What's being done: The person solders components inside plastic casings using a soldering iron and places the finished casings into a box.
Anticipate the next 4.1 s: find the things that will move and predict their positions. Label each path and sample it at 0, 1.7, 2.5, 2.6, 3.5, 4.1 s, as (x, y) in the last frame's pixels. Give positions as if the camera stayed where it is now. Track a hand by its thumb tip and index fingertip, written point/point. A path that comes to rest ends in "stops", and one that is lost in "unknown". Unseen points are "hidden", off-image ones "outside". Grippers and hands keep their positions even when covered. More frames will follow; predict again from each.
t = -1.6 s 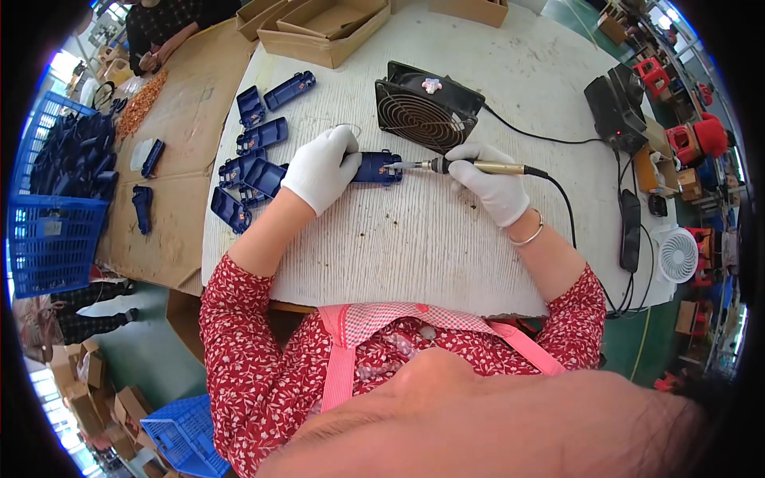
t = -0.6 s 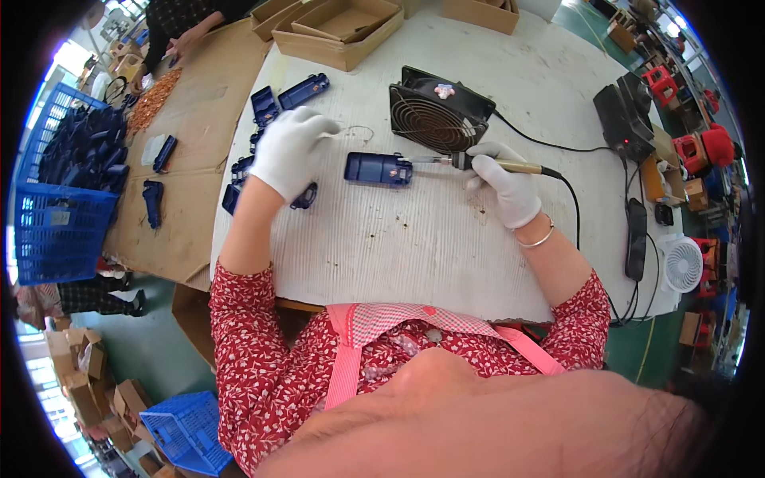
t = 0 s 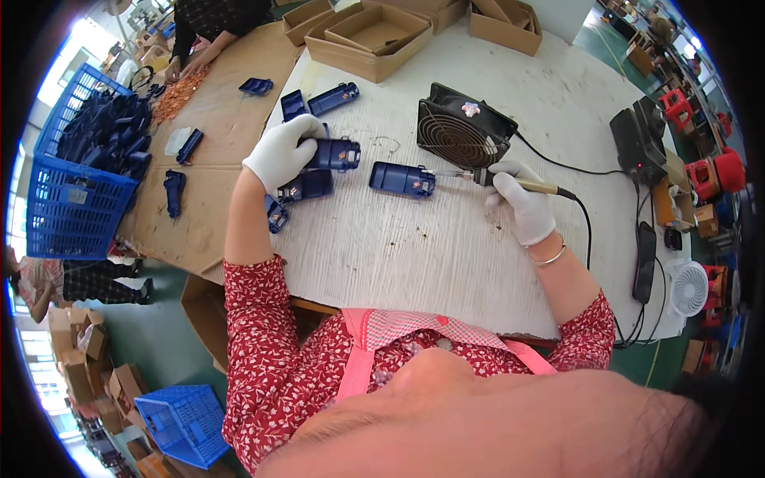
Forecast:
dark blue plastic casing: (331, 154) (405, 178) (400, 194) (394, 196) stops
dark blue plastic casing: (297, 140) (297, 140) (297, 140) (297, 140) (368, 156) (400, 182)
left hand: (315, 147)/(321, 139) (387, 164)/(387, 159) (391, 170)/(390, 164) (361, 147)/(362, 142) (359, 143)/(368, 114) (385, 170)/(376, 167)
right hand: (501, 177)/(493, 171) (484, 188)/(478, 180) (497, 183)/(489, 175) (502, 179)/(492, 173) (507, 172)/(497, 166) (493, 184)/(484, 178)

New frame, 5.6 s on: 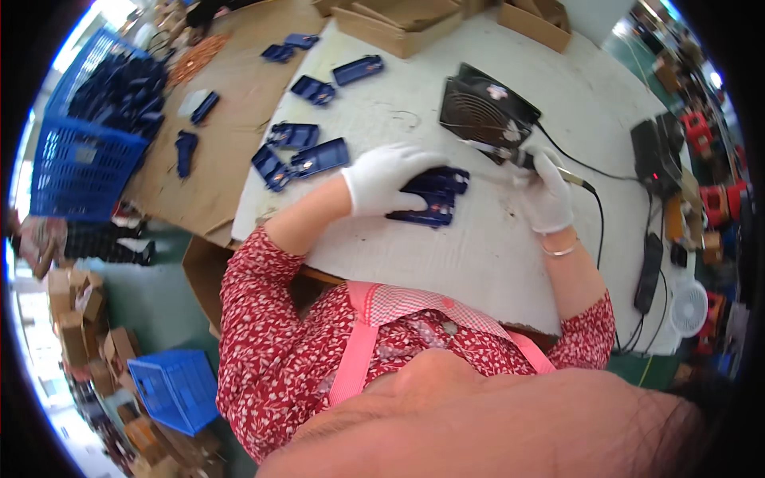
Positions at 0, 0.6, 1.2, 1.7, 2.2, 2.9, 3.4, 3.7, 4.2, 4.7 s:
soldering iron: (540, 166) (539, 161) (535, 162) (531, 158) (527, 162) (526, 168) (513, 172) (513, 172) (509, 176) (519, 170)
dark blue plastic casing: (440, 180) (238, 271) hidden hidden hidden hidden hidden hidden hidden hidden
dark blue plastic casing: (423, 210) (245, 290) hidden hidden hidden hidden hidden hidden hidden hidden
dark blue plastic casing: (426, 195) (240, 280) hidden hidden hidden hidden hidden hidden hidden hidden
dark blue plastic casing: (271, 167) (271, 167) (305, 168) (333, 170) (344, 172) (426, 155) stops
dark blue plastic casing: (319, 158) (319, 158) (333, 144) (367, 123) (367, 123) (367, 123) (367, 123) (367, 123) (367, 123) hidden
left hand: (419, 203)/(441, 162) (238, 281)/(232, 253) (318, 165)/(309, 135) (325, 158)/(334, 135) (325, 156)/(351, 129) (408, 139)/(401, 134) stops
right hand: (539, 156)/(525, 151) (538, 154)/(526, 150) (534, 151)/(522, 147) (531, 149)/(519, 144) (529, 155)/(519, 150) (518, 161)/(510, 157) (503, 168)/(497, 163) (502, 169)/(496, 164) (498, 174)/(493, 167) (513, 165)/(503, 160)

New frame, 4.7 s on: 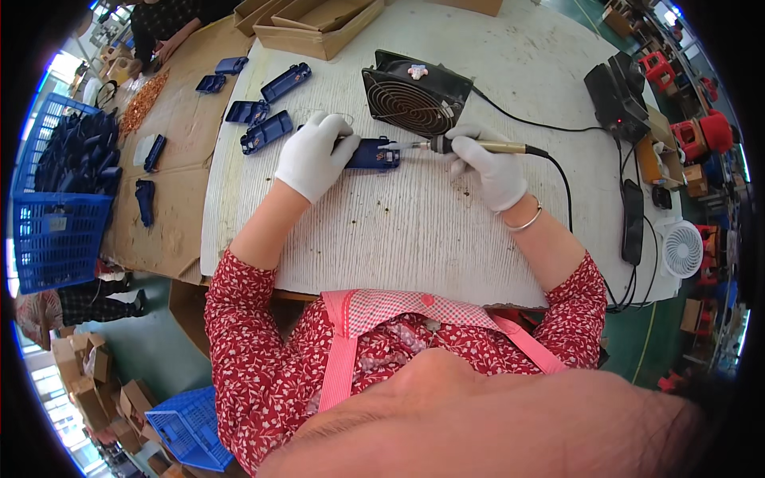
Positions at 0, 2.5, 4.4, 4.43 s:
dark blue plastic casing: (371, 153) (395, 150) stops
dark blue plastic casing: (267, 131) (267, 131) (353, 148) (353, 148)
right hand: (460, 143)/(449, 139) (447, 154)/(440, 145) (455, 145)/(445, 137) (455, 145)/(445, 137)

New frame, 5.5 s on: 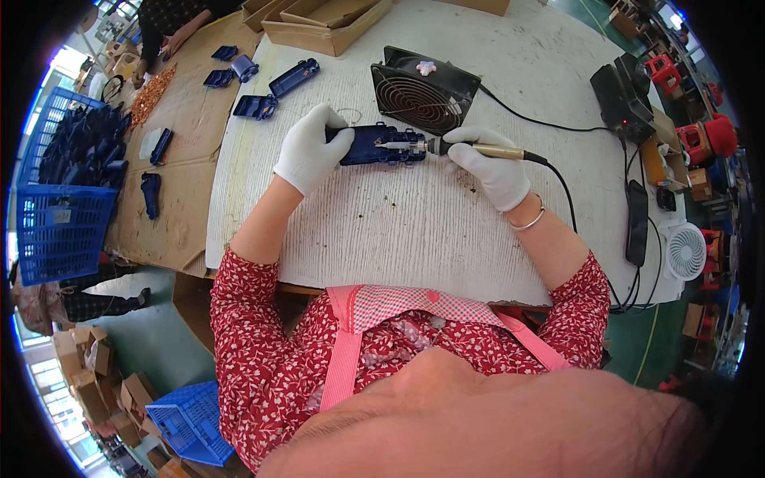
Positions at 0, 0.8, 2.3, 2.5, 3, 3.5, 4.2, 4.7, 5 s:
soldering iron: (466, 149) (485, 135) (475, 147) (474, 147) (470, 149) (473, 144) (474, 137) (476, 134) (470, 129)
dark blue plastic casing: (406, 146) (396, 194) (402, 190) stops
dark blue plastic casing: (386, 148) (378, 204) (373, 217) stops
dark blue plastic casing: hidden (360, 212) (347, 252) stops
dark blue plastic casing: (294, 76) (294, 76) (386, 138) (386, 138) (386, 139) (395, 145) (400, 154) stops
dark blue plastic casing: (255, 106) (255, 106) (255, 106) (255, 106) (255, 106) (255, 106) (282, 106) (303, 107) (321, 140)
right hand: (455, 152)/(447, 141) (481, 129)/(469, 123) (462, 144)/(456, 140) (461, 144)/(455, 140) (457, 148)/(451, 144) (447, 144)/(441, 144) (452, 134)/(446, 135) (454, 132)/(449, 130) (446, 127)/(442, 125)

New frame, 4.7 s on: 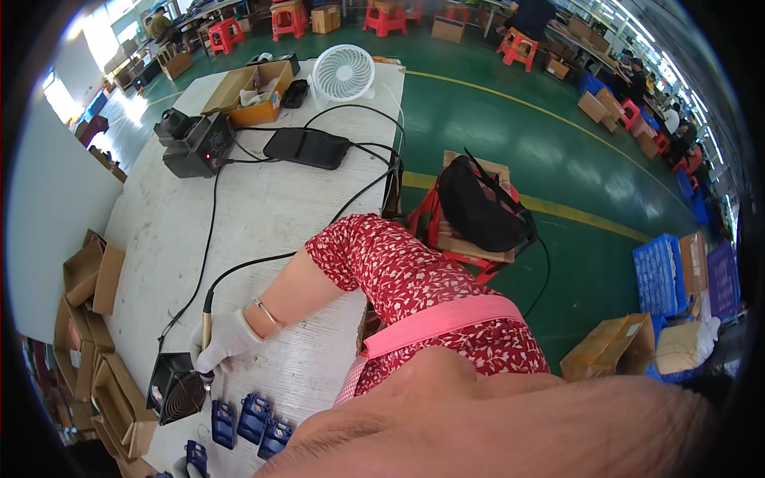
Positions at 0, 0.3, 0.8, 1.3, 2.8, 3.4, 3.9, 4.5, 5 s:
soldering iron: (206, 347) (203, 350) (206, 349) (215, 353) (221, 361) (209, 328) (209, 321) (206, 329) (203, 337)
dark blue plastic casing: (253, 418) (253, 418) (253, 418) (253, 418) (253, 418) (253, 418) (253, 418) (246, 418) (256, 435)
dark blue plastic casing: (302, 466) (302, 466) (302, 466) (302, 466) (302, 466) (302, 466) (302, 466) (299, 455) (288, 443)
dark blue plastic casing: (224, 423) (224, 423) (224, 423) (224, 423) (224, 423) (221, 429) (240, 460) (248, 452) (255, 444)
dark blue plastic casing: (196, 458) (224, 449) (230, 438) (228, 430) (224, 425) (228, 425) (246, 453) (247, 445) (247, 438)
left hand: (194, 462)/(187, 452) (213, 452)/(214, 450) (220, 446)/(222, 446) (221, 436)/(219, 435) (219, 431)/(218, 431) (234, 427)/(213, 418) (253, 455)/(237, 445) (310, 465)/(262, 428) (301, 447)/(255, 430)
right hand: (203, 371)/(204, 370) (200, 374)/(201, 373) (203, 374)/(204, 375) (216, 366)/(214, 368) (224, 372)/(219, 375) (205, 334)/(201, 340) (202, 325)/(198, 333) (200, 343)/(199, 348) (196, 350)/(197, 353)

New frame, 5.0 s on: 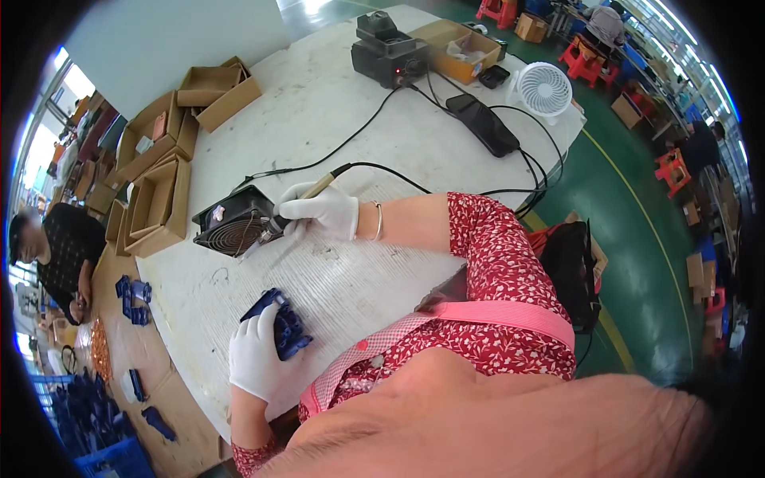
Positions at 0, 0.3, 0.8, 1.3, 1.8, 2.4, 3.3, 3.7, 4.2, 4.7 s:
soldering iron: (299, 203) (300, 202) (306, 201) (307, 199) (307, 198) (307, 193) (310, 181) hidden hidden hidden
dark blue plastic casing: (273, 313) (233, 329) (204, 316) (223, 314) (193, 335) (178, 354) hidden hidden hidden hidden
dark blue plastic casing: (283, 326) (239, 334) (211, 321) (227, 318) (198, 335) (181, 351) hidden hidden hidden hidden
dark blue plastic casing: (290, 339) (245, 342) (217, 325) (235, 325) (206, 337) (187, 346) hidden hidden hidden hidden
dark blue plastic casing: (275, 319) (232, 325) (200, 318) (216, 315) (185, 340) (170, 365) hidden hidden hidden hidden
dark blue plastic casing: (263, 310) (225, 321) (198, 310) (220, 305) (186, 328) (170, 357) hidden hidden hidden hidden
left hand: (299, 350)/(275, 308) (252, 350)/(216, 325) (227, 333)/(198, 302) (234, 333)/(209, 308) (210, 335)/(180, 327) (193, 346)/(164, 356) (189, 432)/(197, 422) (205, 475)/(266, 468) (213, 442)/(260, 420) (225, 475)/(267, 449)
right hand: (284, 209)/(281, 212) (285, 208)/(280, 212) (286, 209)/(281, 214) (296, 202)/(290, 205) (296, 198)/(289, 203) (297, 194)/(290, 201) (304, 178)/(295, 187) (300, 178)/(292, 192) (320, 174)/(315, 185) (327, 187)/(319, 193)

